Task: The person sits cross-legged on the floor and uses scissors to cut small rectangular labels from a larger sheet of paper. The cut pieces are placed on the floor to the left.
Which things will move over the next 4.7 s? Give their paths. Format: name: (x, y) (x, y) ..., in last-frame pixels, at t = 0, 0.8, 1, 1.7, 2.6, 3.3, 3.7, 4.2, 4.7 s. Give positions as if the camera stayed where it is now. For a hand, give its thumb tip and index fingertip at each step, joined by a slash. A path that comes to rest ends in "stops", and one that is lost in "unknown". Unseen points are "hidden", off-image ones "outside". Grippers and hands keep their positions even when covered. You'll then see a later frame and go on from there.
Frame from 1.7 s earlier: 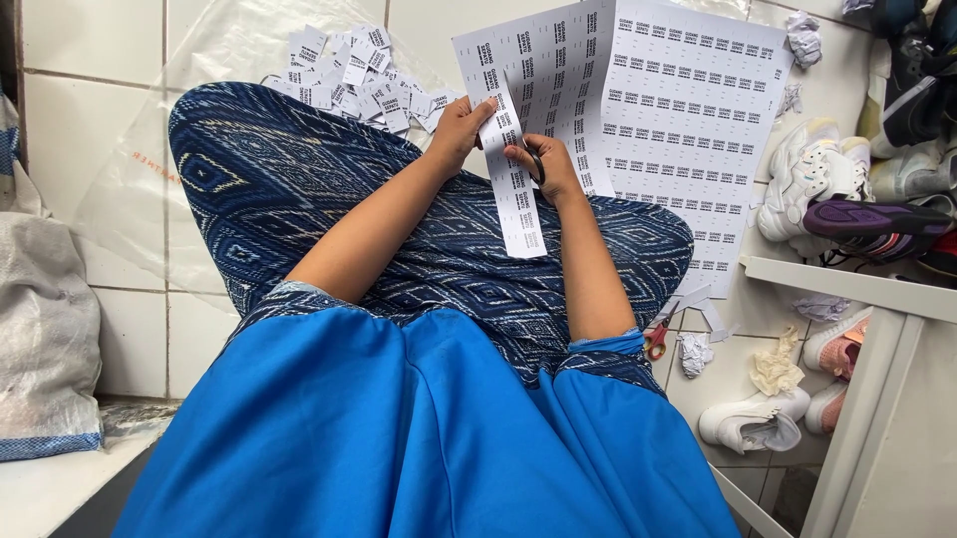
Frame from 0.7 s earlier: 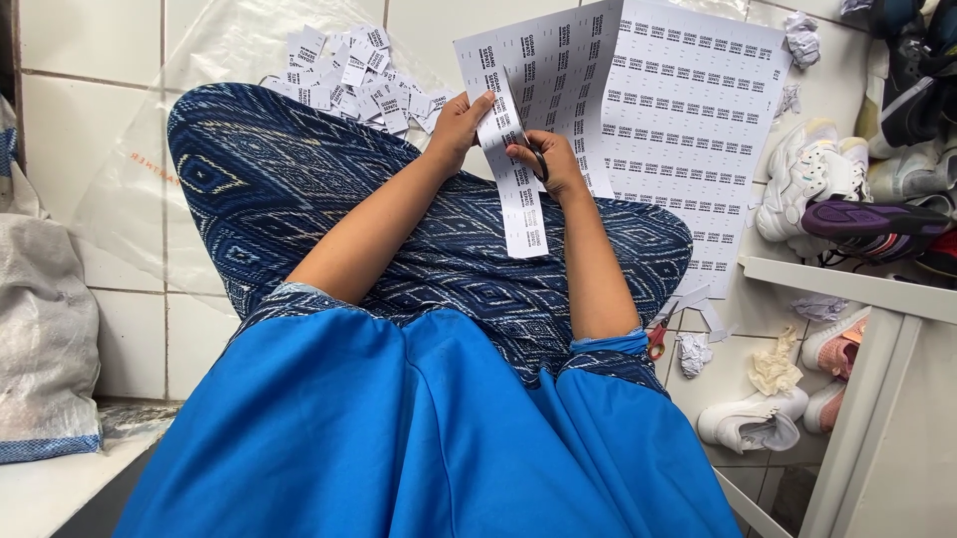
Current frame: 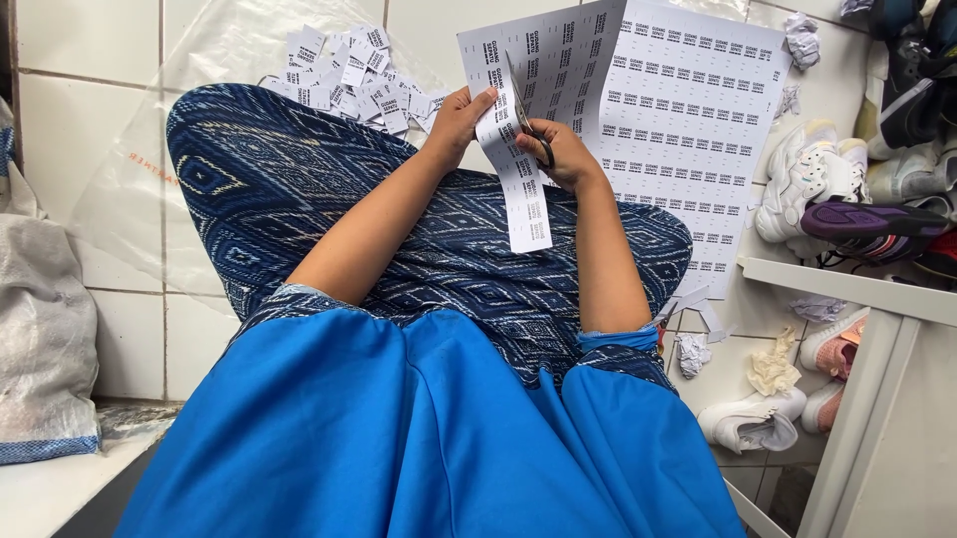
black-handled scissors: (528, 129) (529, 111) (529, 115) (526, 127) (526, 126) (527, 121) (529, 114) stops
right hand: (515, 138)/(506, 137) (515, 112)/(506, 117) (513, 116)/(503, 114) (510, 130)/(502, 120) (506, 125)/(502, 122) (508, 119)/(506, 123) (503, 112)/(509, 121) stops

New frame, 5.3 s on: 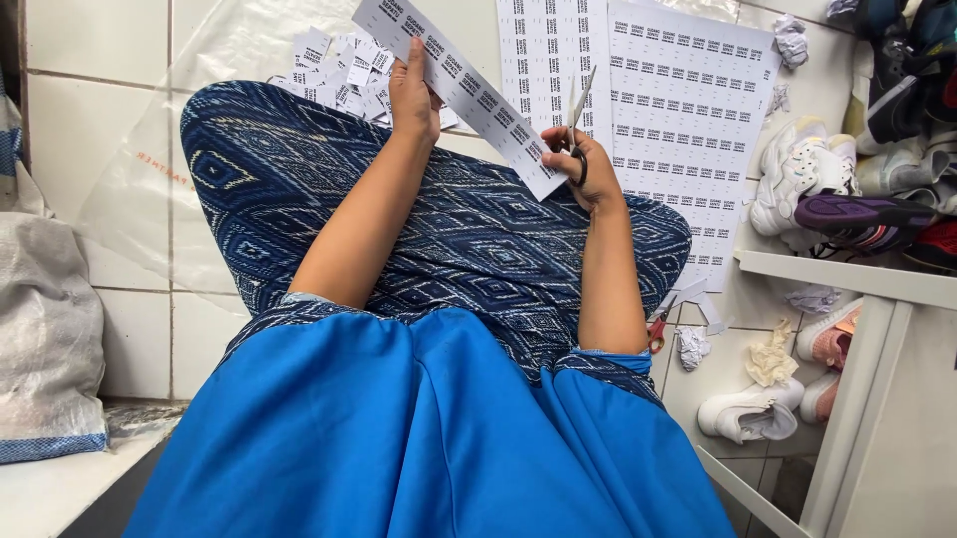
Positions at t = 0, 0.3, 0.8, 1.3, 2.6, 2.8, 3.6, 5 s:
black-handled scissors: (574, 134) (613, 137) (672, 123) (558, 151) (513, 167) (517, 167) (525, 172) (499, 176)
printed label strip: (470, 94) (484, 90) (538, 101) (529, 107) (539, 97) (543, 96) (532, 100) (537, 108)
left hand: (418, 39)/(420, 55) (413, 39)/(411, 48) (442, 64)/(438, 66) (450, 99)/(454, 76) (461, 114)/(467, 96) (461, 114)/(469, 97) (457, 81)/(459, 87) (459, 88)/(459, 87)
right hand: (541, 158)/(544, 137) (582, 156)/(586, 132) (645, 125)/(660, 108) (532, 143)/(545, 131) (491, 195)/(494, 172) (495, 190)/(496, 171) (493, 193)/(512, 182) (477, 200)/(493, 196)

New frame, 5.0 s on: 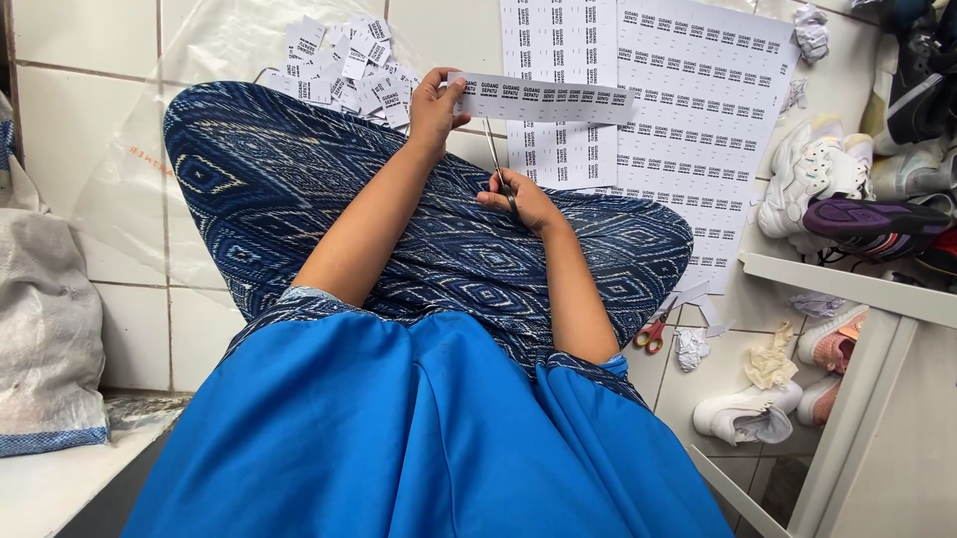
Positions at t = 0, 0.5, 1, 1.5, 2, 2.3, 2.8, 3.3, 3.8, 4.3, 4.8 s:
black-handled scissors: (499, 172) (510, 159) (512, 157) stops
printed label strip: (541, 100) (553, 108) (557, 115) (556, 109) (554, 109) (557, 109) (556, 109) (561, 113) (563, 114) (567, 121) (570, 122)
left hand: (461, 78)/(461, 76) (486, 105)/(481, 92) (500, 124)/(484, 102) (501, 127)/(485, 105) (501, 125)/(483, 106) (502, 125)/(484, 105) (503, 126)/(486, 105) (505, 131)/(491, 109) (505, 123)/(504, 114) (508, 127)/(509, 123) (510, 128)/(512, 124)
right hand: (476, 196)/(493, 192) (490, 170)/(494, 170) (497, 166)/(491, 165) (500, 163)/(491, 159) (500, 163)/(490, 158) (500, 163)/(491, 158) (498, 164)/(493, 164) (498, 164)/(493, 165) stops

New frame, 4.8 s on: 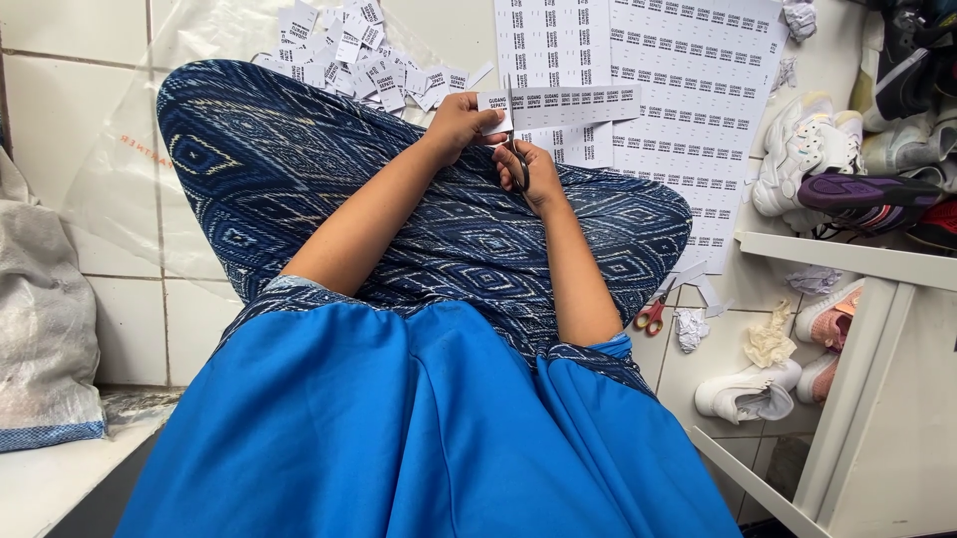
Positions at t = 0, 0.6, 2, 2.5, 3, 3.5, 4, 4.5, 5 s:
black-handled scissors: (513, 143) (515, 143) (533, 136) (530, 137) (526, 137) (510, 141) stops
small paper label: (495, 111) (497, 115) (422, 53) (416, 54) (456, 70) (478, 81) (493, 95) stops
left hand: (504, 115)/(505, 111) (506, 118)/(506, 113) (422, 63)/(417, 57) (416, 66)/(409, 53) (452, 72)/(455, 67) (484, 100)/(472, 74) (496, 110)/(485, 85) stops
right hand: (494, 148)/(494, 155) (494, 147)/(495, 152) (507, 138)/(513, 139) (503, 141)/(509, 142) (500, 144)/(506, 144) (488, 153)/(489, 149) (493, 149)/(489, 145) (494, 149)/(489, 144) (493, 151)/(494, 152)

